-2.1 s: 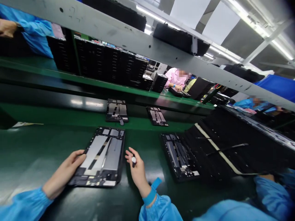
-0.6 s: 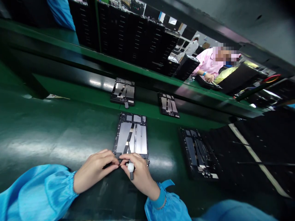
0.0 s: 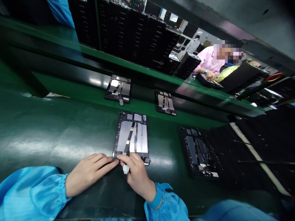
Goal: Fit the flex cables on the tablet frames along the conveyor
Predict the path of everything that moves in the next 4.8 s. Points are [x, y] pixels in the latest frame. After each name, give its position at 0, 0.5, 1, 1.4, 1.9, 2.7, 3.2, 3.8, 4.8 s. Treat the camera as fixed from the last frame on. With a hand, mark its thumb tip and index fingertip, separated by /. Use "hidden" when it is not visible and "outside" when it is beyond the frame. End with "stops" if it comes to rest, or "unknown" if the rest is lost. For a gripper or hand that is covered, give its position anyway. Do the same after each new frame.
black tweezers with white patch: [126, 168] [135, 170] [137, 172] [147, 168] [144, 170] [147, 170] [136, 176] [140, 175] [135, 144]
left hand: [105, 166]/[118, 162] [106, 166]/[119, 162] [105, 166]/[119, 163] [104, 166]/[119, 163] [107, 165]/[119, 163] [107, 166]/[118, 163] [108, 165]/[117, 163] [109, 195]/[118, 192] [110, 166]/[116, 164]
right hand: [125, 163]/[115, 157] [127, 164]/[122, 157] [129, 167]/[127, 167] [137, 163]/[134, 164] [134, 164]/[130, 165] [138, 165]/[133, 165] [127, 171]/[123, 170] [128, 177]/[130, 180] [122, 148]/[129, 149]

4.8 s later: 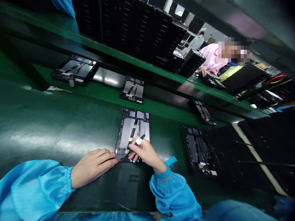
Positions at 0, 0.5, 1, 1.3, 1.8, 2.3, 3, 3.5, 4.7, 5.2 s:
open tablet frame with silver battery: [134, 134] [134, 134] [134, 134] [134, 134] [134, 134] [134, 134] [134, 134] [136, 135] [135, 86] [135, 86]
open tablet frame with silver battery: [132, 90] [132, 90] [132, 90] [132, 90] [132, 90] [132, 90] [132, 90] [132, 90] [95, 80] [113, 106]
black tweezers with white patch: [138, 142] [136, 142] [136, 142] [146, 143] [147, 150] [146, 150] [146, 149] [161, 150] [153, 138] [160, 145]
left hand: [113, 162]/[118, 160] [112, 162]/[118, 160] [108, 162]/[120, 160] [107, 162]/[121, 160] [108, 163]/[120, 161] [106, 163]/[123, 158] [118, 163]/[127, 159] [128, 159]/[131, 151] [83, 73]/[76, 76] unknown
right hand: [126, 145]/[131, 146] [124, 146]/[129, 147] [124, 146]/[129, 147] [134, 144]/[138, 147] [137, 150]/[139, 153] [137, 150]/[138, 153] [137, 148]/[139, 154] [153, 144]/[151, 146] [147, 131]/[142, 130] [154, 141]/[153, 133]

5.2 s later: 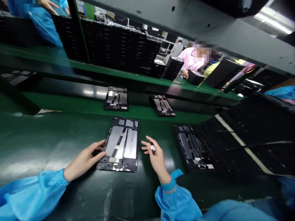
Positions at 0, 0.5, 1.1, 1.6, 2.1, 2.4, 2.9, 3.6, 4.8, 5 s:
open tablet frame with silver battery: [103, 119] [126, 145] stops
black tweezers with white patch: [153, 148] [151, 164] [128, 167] [128, 168] [123, 171] [124, 171] [136, 173] [136, 174] [140, 176] [137, 175]
right hand: [146, 145]/[145, 138] [144, 169]/[143, 152] [120, 166]/[116, 158] [118, 170]/[115, 161] [121, 168]/[111, 162] [121, 168]/[112, 162] [127, 169]/[122, 165] [127, 172]/[124, 172] [127, 176]/[126, 176] [124, 179]/[124, 181]

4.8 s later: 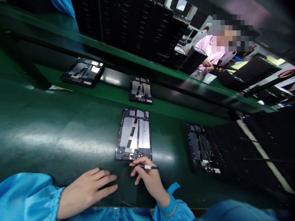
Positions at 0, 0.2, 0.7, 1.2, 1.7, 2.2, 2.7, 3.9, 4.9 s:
open tablet frame with silver battery: [134, 134] [134, 134] [134, 134] [134, 134] [134, 134] [134, 134] [134, 134] [134, 134] [142, 105]
black tweezers with white patch: [147, 167] [143, 165] [137, 167] [144, 144] [136, 140] [137, 140] [136, 141] [145, 146] [157, 144]
left hand: [109, 186]/[118, 183] [111, 180]/[120, 179] [113, 184]/[122, 182] [111, 165]/[119, 165] [111, 160]/[118, 159] [110, 160]/[118, 159] [108, 161]/[120, 159] [107, 159]/[123, 157] [135, 122]/[138, 117]
right hand: [134, 165]/[132, 164] [131, 167]/[129, 168] [126, 171]/[128, 172] [133, 146]/[137, 149] [124, 144]/[129, 146] [124, 144]/[130, 146] [125, 144]/[129, 146] [135, 147]/[137, 150] [151, 138]/[147, 137]

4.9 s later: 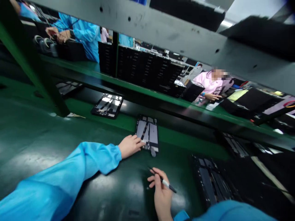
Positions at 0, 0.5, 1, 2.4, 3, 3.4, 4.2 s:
open tablet frame with silver battery: [147, 134] [94, 112] stops
open tablet frame with silver battery: [108, 105] [105, 103] hidden [140, 163] stops
black tweezers with white patch: [164, 182] [155, 170] [157, 169] [139, 198] [137, 197] [134, 199] [150, 208]
left hand: [139, 151]/[143, 146] [105, 96]/[101, 95] unknown
right hand: [157, 174]/[152, 170] [149, 163]/[143, 161] [154, 162]/[146, 156] [128, 193]/[125, 184] [129, 197]/[124, 185] [129, 194]/[123, 185] [140, 198]/[135, 192]

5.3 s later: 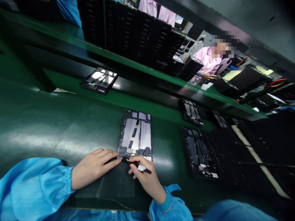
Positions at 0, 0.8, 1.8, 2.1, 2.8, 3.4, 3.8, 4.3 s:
black tweezers with white patch: [141, 168] [135, 173] [138, 142] [138, 143] [148, 148] [147, 148] [147, 148] [157, 147]
left hand: [111, 164]/[121, 162] [110, 194]/[120, 193] [112, 161]/[120, 159] [111, 161]/[121, 159] [112, 160]/[122, 159] [111, 159]/[123, 159] stops
right hand: [131, 166]/[129, 163] [125, 174]/[128, 179] [127, 145]/[132, 146] [127, 145]/[132, 147] [138, 148]/[139, 151] [137, 148]/[140, 152] [137, 148]/[139, 152] [148, 142]/[149, 147]

